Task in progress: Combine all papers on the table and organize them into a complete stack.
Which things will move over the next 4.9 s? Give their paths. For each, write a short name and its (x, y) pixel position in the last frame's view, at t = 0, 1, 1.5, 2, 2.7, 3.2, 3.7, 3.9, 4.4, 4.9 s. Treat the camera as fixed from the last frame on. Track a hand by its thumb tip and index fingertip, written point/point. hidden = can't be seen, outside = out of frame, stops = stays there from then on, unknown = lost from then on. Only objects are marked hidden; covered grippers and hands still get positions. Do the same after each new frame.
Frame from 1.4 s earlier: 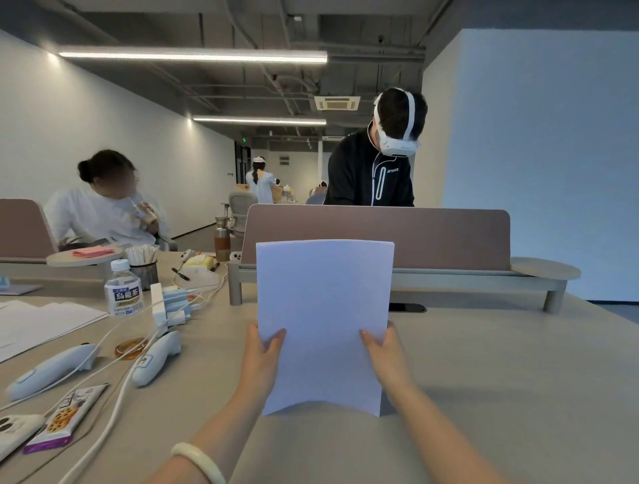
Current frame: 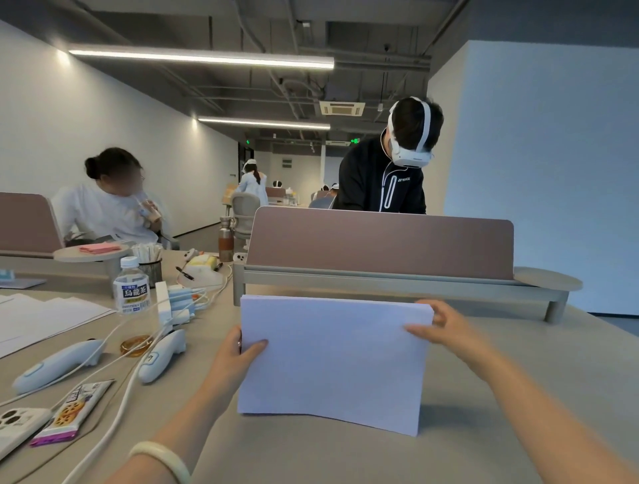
stack of white paper: (333, 361) (347, 320) (344, 338) (338, 336) (339, 329) (477, 356) (625, 417) (635, 424) (634, 443) outside
left hand: (268, 340)/(262, 326) (266, 330)/(222, 307) (290, 335)/(289, 334) (287, 333)/(288, 332) (291, 361)/(292, 352) (436, 371)/(433, 367) (583, 423)/(569, 413) (596, 427)/(572, 406) (602, 434)/(564, 395) (603, 428)/(570, 396)
right hand: (402, 328)/(412, 307) (405, 294)/(402, 278) (363, 275)/(366, 258) (375, 340)/(383, 326) (387, 376)/(387, 366) (544, 392)/(538, 376) outside outside outside outside

